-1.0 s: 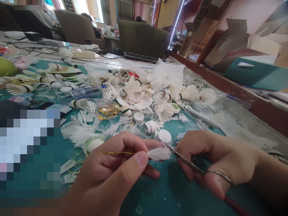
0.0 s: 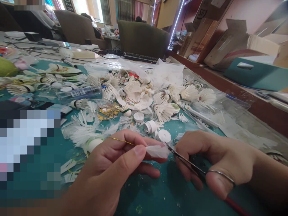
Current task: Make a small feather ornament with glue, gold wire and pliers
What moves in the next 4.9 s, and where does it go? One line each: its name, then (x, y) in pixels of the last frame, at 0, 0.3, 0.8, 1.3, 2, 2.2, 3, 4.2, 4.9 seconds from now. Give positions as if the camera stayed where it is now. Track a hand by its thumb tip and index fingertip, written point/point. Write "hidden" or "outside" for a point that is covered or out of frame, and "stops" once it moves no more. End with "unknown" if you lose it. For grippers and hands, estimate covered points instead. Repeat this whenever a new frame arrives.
white feather ornament on gold wire: (152, 150) (152, 152) (151, 151) (149, 155) (151, 159) (151, 160) (152, 165) stops
small metal scissors: (192, 166) (193, 168) (187, 165) (198, 173) (216, 186) (215, 186) (202, 187) (199, 183) (195, 180)
left hand: (155, 142)/(150, 151) (150, 142)/(150, 150) (149, 142)/(148, 151) (147, 146)/(144, 155) (151, 148)/(143, 159) (152, 152)/(144, 158) (155, 153)/(145, 164) (154, 154)/(147, 162) (150, 151)/(146, 159)

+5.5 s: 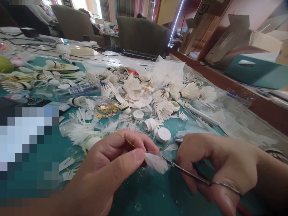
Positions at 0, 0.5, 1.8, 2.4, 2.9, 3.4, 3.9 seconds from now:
left hand: (147, 147)/(143, 158) (147, 146)/(141, 158) (151, 149)/(144, 159) (155, 150)/(146, 158) (155, 152)/(147, 160) (153, 154)/(144, 161) (153, 148)/(146, 157)

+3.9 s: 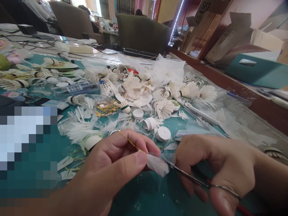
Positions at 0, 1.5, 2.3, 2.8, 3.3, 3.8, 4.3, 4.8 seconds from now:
white feather ornament on gold wire: (152, 161) (147, 155) (146, 155) (146, 155) (146, 154) (148, 157) stops
small metal scissors: (190, 178) (188, 179) (188, 178) (187, 177) (184, 174) (187, 177) stops
left hand: (153, 148)/(146, 156) (161, 156)/(163, 168) (159, 156)/(157, 169) (159, 162)/(159, 170) (160, 162)/(158, 168) (162, 166)/(162, 177) (166, 165)/(164, 173) (169, 168)/(162, 173)

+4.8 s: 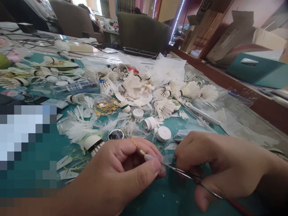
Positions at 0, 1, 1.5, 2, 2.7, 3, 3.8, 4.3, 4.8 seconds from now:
small metal scissors: (187, 176) (184, 173) (185, 177) (184, 176) (208, 177) (222, 191) (194, 183) (190, 182) (186, 177)
left hand: (169, 168)/(162, 173) (162, 161)/(164, 174) (164, 163)/(162, 174) (161, 166)/(160, 180) (160, 168)/(162, 181) (163, 165)/(161, 175) (161, 166)/(161, 180) (161, 165)/(161, 181) (160, 162)/(160, 177)
right hand: (190, 212)/(195, 189) outside/(201, 194) (183, 210)/(191, 190) outside/(200, 190) unknown

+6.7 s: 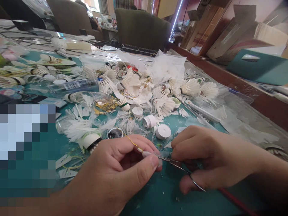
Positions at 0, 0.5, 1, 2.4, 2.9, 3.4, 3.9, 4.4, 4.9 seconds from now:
white feather ornament on gold wire: (146, 154) (147, 154) (149, 157) (151, 163) (152, 166) (152, 165) (152, 166) (152, 167) (152, 168)
small metal scissors: (178, 167) (178, 168) (179, 169) (179, 170) (177, 174) (175, 172) (175, 172) (175, 174) (174, 175)
left hand: (158, 158)/(158, 170) (158, 159)/(156, 171) (160, 161)/(155, 175) (159, 166)/(157, 176) (165, 171)/(156, 185) (166, 171)/(154, 182) (163, 174)/(154, 185) (163, 174)/(153, 184) (179, 165)/(170, 161)
right hand: (180, 209)/(197, 181) outside/(195, 184) outside/(193, 183) (182, 208)/(185, 187) (178, 205)/(191, 186) (178, 200)/(186, 183) (173, 196)/(189, 185) (172, 198)/(186, 183) (169, 191)/(183, 181)

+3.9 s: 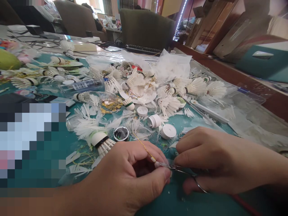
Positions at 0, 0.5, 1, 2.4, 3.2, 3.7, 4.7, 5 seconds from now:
white feather ornament on gold wire: (158, 164) (158, 166) (159, 167) (159, 171) (159, 171) (159, 171) (160, 172) (160, 170)
small metal scissors: (182, 172) (181, 174) (180, 175) (177, 172) (177, 173) (177, 170) (179, 165) (181, 165)
left hand: (170, 173)/(160, 183) (169, 173)/(160, 183) (186, 165)/(176, 161) (175, 181)/(165, 188) (172, 179)/(161, 188) (171, 178)/(160, 188) (174, 179)/(166, 196) (173, 174)/(166, 189)
right hand: (180, 196)/(196, 185) (179, 197)/(193, 184) (175, 190)/(189, 181) (177, 175)/(191, 178) (178, 169)/(196, 181) (178, 169)/(199, 180) (180, 166)/(199, 177) (178, 172)/(191, 172)

